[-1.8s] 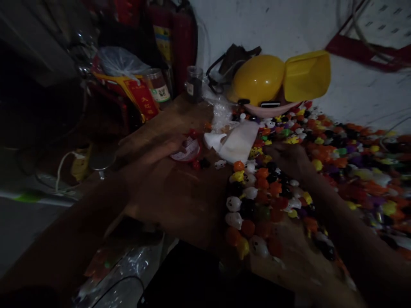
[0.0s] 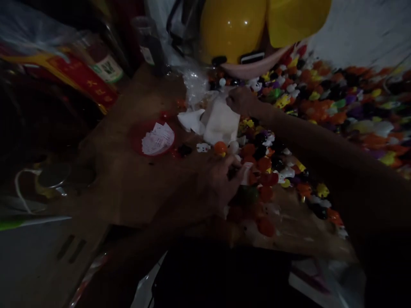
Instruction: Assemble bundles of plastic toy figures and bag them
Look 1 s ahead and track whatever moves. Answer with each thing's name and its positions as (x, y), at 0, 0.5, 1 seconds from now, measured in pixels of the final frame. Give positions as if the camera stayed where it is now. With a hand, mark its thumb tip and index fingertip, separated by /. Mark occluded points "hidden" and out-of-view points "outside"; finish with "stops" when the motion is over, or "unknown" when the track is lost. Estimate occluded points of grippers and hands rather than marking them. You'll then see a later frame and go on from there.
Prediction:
small white paper label: (246, 173) (249, 170) (197, 137)
left hand: (248, 169)/(242, 176) (241, 167)/(241, 171) (201, 134)/(198, 123)

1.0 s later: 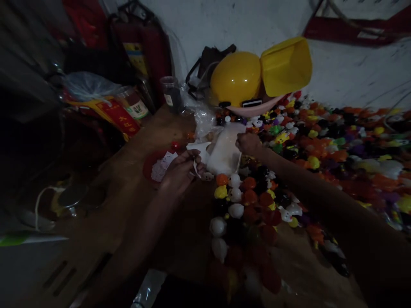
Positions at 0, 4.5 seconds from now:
clear plastic bag: (226, 150) (241, 133)
right hand: (238, 140)/(239, 141) (290, 138)/(289, 140)

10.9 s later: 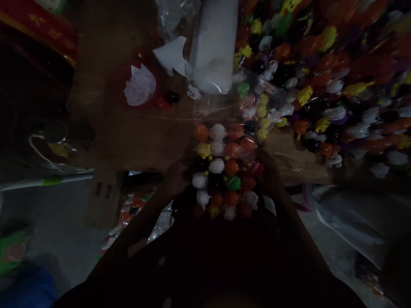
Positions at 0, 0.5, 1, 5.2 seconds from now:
bundle of colorful toy figures: (225, 169) (227, 167) (232, 170) (228, 104)
clear plastic bag: (226, 125) (235, 119) (238, 132) (229, 104)
left hand: (200, 170)/(203, 163) (198, 148)/(200, 150) (204, 175)/(197, 178) unknown
right hand: (248, 166)/(245, 156) (261, 157)/(251, 154) (264, 182)/(257, 178) unknown

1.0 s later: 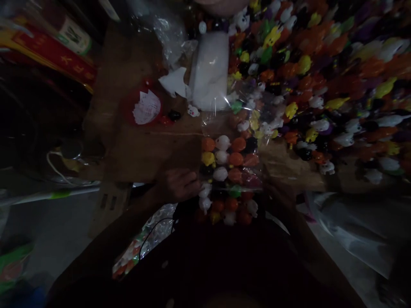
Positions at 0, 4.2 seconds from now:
bundle of colorful toy figures: (228, 178) (222, 119)
clear plastic bag: (231, 144) (223, 119)

